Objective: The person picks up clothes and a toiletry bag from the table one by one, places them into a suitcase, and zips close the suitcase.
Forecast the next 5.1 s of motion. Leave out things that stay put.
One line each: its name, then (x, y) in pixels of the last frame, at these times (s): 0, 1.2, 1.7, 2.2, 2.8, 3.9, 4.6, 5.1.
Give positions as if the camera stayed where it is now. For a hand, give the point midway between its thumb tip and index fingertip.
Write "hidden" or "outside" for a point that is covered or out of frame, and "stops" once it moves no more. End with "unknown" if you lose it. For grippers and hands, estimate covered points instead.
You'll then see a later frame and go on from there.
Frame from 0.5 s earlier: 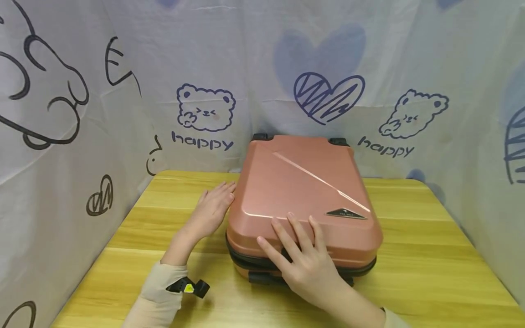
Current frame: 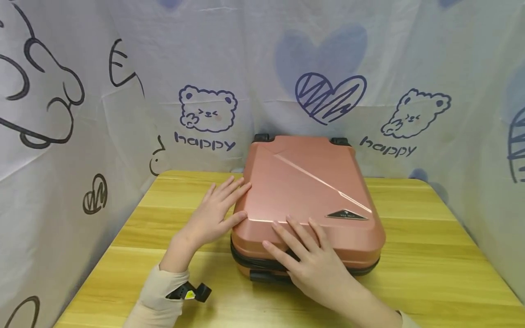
left hand: (249, 195) (248, 212) (249, 210) (250, 213) (272, 230) (294, 242) stops
right hand: (275, 250) (359, 226) (356, 227) (355, 228) (364, 241) (370, 241) (376, 251) (375, 266)

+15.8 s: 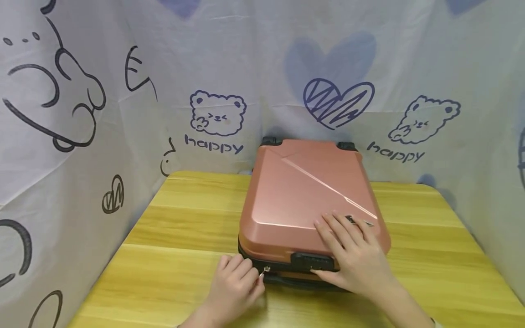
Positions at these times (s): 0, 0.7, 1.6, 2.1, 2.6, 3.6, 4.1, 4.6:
left hand: (256, 269) (220, 254) (247, 262) (236, 257) (230, 242) (235, 221) (248, 192) (264, 164)

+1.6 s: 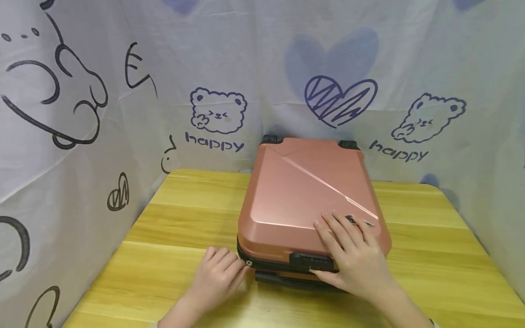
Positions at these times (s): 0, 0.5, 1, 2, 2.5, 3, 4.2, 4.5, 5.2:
left hand: (246, 260) (235, 256) (229, 241) (234, 220) (247, 190) (265, 162) (266, 155) (261, 161) (252, 173)
right hand: (309, 242) (310, 242) (310, 243) (310, 243) (310, 243) (311, 243) (331, 251) (346, 252) (371, 236)

